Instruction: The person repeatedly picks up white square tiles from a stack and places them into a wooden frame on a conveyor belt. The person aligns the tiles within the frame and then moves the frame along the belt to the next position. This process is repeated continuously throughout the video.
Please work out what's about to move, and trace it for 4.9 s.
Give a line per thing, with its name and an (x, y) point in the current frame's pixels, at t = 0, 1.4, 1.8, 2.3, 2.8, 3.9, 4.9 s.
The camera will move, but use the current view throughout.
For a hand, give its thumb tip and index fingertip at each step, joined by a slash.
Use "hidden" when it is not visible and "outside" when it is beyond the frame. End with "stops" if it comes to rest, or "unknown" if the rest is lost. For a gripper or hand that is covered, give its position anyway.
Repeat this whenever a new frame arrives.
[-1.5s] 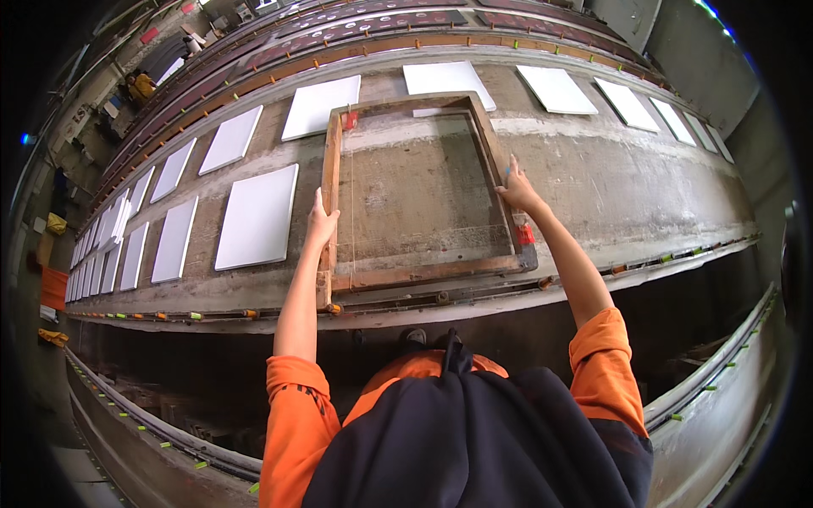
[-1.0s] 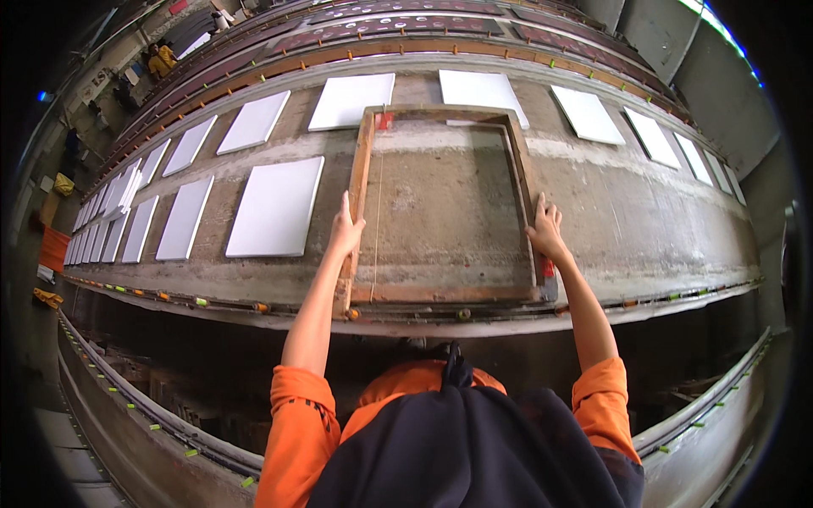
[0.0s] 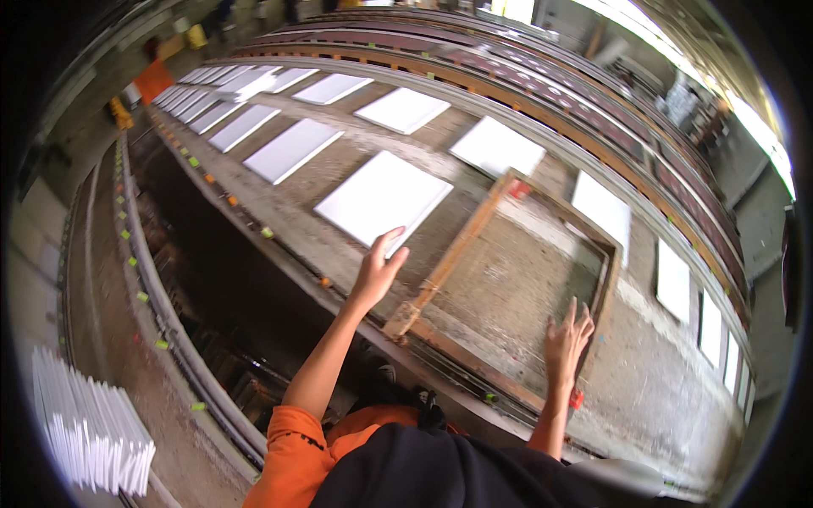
white square tile: (248, 79) (248, 79) (248, 79) (248, 79) (248, 79) (242, 81) (223, 177)
left hand: (405, 249)/(401, 230) (158, 234)/(154, 229) (141, 205)/(137, 203) (158, 152)/(157, 150) (203, 103)/(204, 100) (221, 91)/(225, 88) (237, 164)/(268, 157)
right hand: (553, 322)/(578, 300) (175, 204)/(170, 205) (162, 158)/(159, 157) (220, 117)/(219, 117) (246, 105)/(246, 105) (239, 96)/(246, 85) (192, 237)/(197, 256)

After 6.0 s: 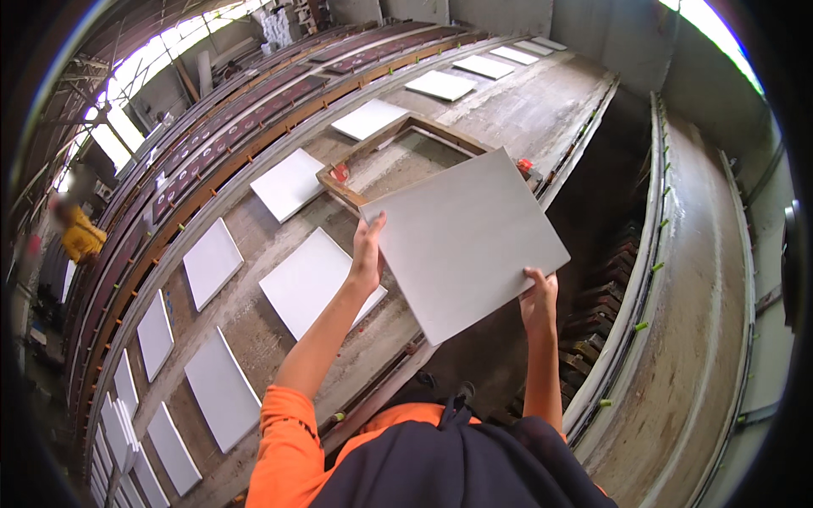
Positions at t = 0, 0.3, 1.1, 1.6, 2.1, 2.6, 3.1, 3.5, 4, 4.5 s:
white square tile: (465, 241) (488, 193) (427, 170) (430, 190) stops
left hand: (386, 216)/(382, 208) (416, 175)/(408, 175) (393, 202)/(391, 201) (403, 229)/(391, 221) (406, 229)/(394, 225) (408, 234)/(397, 226) (406, 237)/(397, 226) (410, 240)/(398, 228) (444, 219)/(414, 211) (405, 189)/(379, 178)
right hand: (529, 267)/(535, 253) (545, 202)/(548, 197) (452, 132)/(449, 121) (436, 155)/(431, 146) (435, 161)/(428, 150) (431, 165)/(426, 153) (431, 166)/(429, 150) (435, 170)/(434, 155) (453, 207)/(438, 189) (415, 185)/(397, 175)

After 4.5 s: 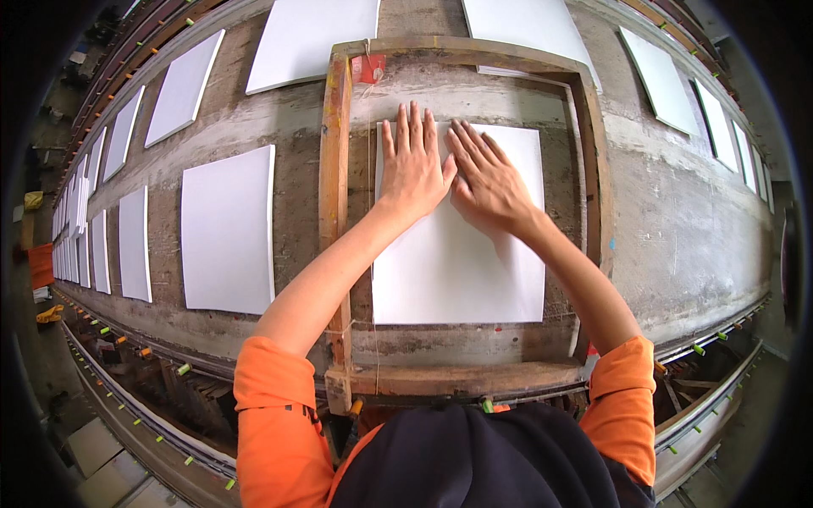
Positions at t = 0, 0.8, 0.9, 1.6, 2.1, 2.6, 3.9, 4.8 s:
wooden frame with guide strings: (464, 216) (464, 216) (464, 216) (464, 216) (464, 216) (470, 211) (638, 227) (654, 241)
left hand: (451, 161)/(428, 113) (452, 136)/(392, 90) (452, 144)/(391, 97) (456, 255)/(403, 184) (467, 308)/(465, 238) (358, 226)/(317, 192) (554, 220)/(535, 181) (564, 234)/(556, 200)
right hand: (464, 176)/(457, 133) (498, 133)/(533, 106) (501, 137)/(537, 111) (502, 226)/(536, 187) (459, 270)/(476, 216) (582, 227)/(618, 199) (682, 234)/(698, 216) (684, 240)/(701, 223)

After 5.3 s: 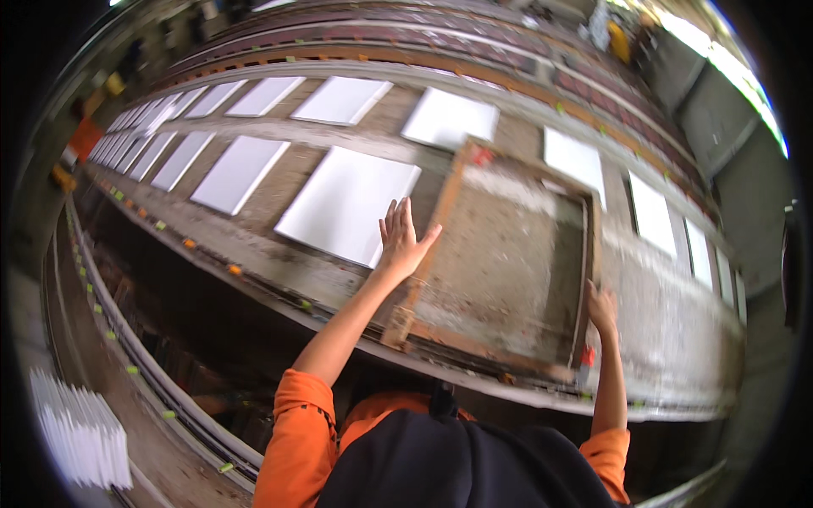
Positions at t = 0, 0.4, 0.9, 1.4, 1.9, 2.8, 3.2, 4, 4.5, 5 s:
white square tile: (155, 113) (155, 113) (155, 113) (155, 113) (155, 113) (155, 113) (153, 126) (139, 104) (116, 181) (140, 262)
left hand: (423, 234)/(388, 200) (182, 293)/(173, 288) (189, 342)/(187, 340) (125, 285)/(121, 283) (96, 255)/(93, 254) (108, 159)/(109, 158) (138, 139)/(137, 138) (121, 120)/(129, 114) (121, 175)/(133, 166) (146, 237)/(166, 233)
right hand: (578, 277)/(600, 269) (310, 261)/(295, 237) (226, 303)/(229, 302) (138, 259)/(138, 259) (102, 231)/(101, 232) (144, 138)/(144, 135) (150, 137)/(154, 128) (121, 121)/(126, 112) (101, 222)/(100, 241) (143, 313)/(150, 343)

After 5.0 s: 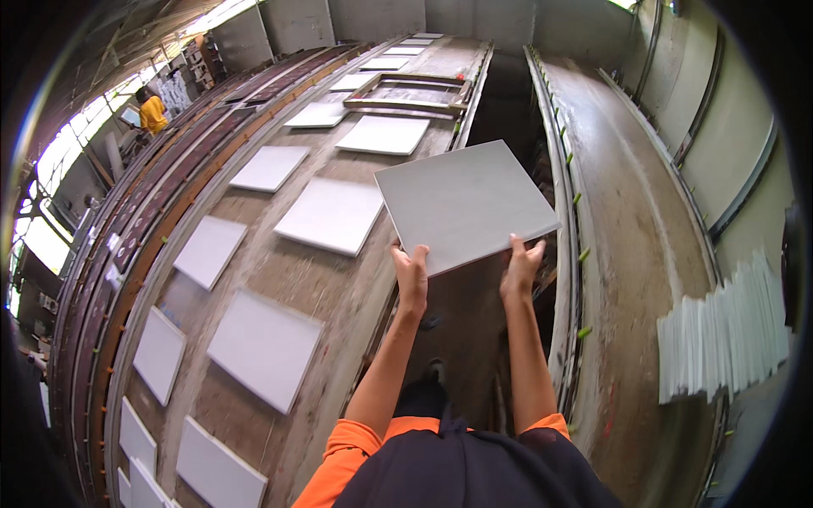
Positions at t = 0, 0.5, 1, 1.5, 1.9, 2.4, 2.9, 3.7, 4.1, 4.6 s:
white square tile: (465, 206) (488, 142) (498, 92) (468, 68) (421, 68) (408, 100) stops
left hand: (422, 246)/(408, 239) (449, 143)/(430, 140) (457, 84)/(446, 88) (433, 73)/(430, 74) (406, 83)/(399, 81) (405, 113)/(396, 108) (406, 114)/(396, 113) (408, 118)/(399, 115) (420, 112)/(399, 115) (415, 110)/(398, 105)
right hand: (512, 237)/(534, 234) (527, 162)/(539, 163) (525, 108)/(524, 108) (493, 70)/(490, 71) (433, 63)/(432, 63) (410, 85)/(403, 86) (412, 92)/(404, 94) (410, 98)/(405, 92) (412, 102)/(407, 93) (420, 105)/(409, 103)

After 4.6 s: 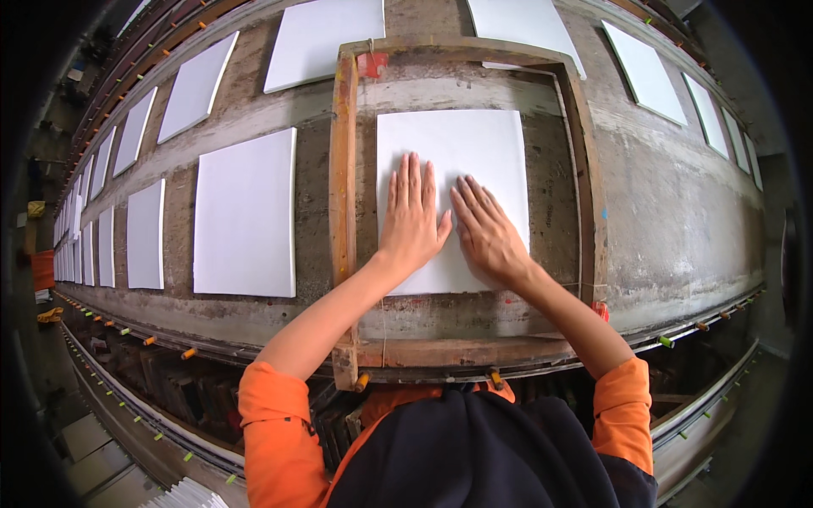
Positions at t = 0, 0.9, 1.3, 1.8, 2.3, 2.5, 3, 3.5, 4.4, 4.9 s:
wooden frame with guide strings: (465, 201) (465, 201) (465, 201) (465, 201) (465, 201) (472, 203) (567, 181) (638, 208) (647, 217) (651, 219)
left hand: (444, 211)/(427, 164) (434, 134)/(390, 107) (441, 195)/(391, 153) (457, 262)/(420, 200) (401, 223)/(353, 174) (364, 211)/(326, 171) (414, 159)/(366, 101) (559, 192)/(547, 150) (561, 213)/(559, 173) (586, 230)/(580, 190)
right hand: (465, 221)/(461, 187) (486, 116)/(514, 97) (484, 179)/(513, 146) (472, 255)/(495, 205) (561, 214)/(603, 175) (578, 221)/(612, 181) (656, 189)/(684, 150) (676, 220)/(698, 193) (680, 227)/(694, 200) (682, 232)/(696, 206)

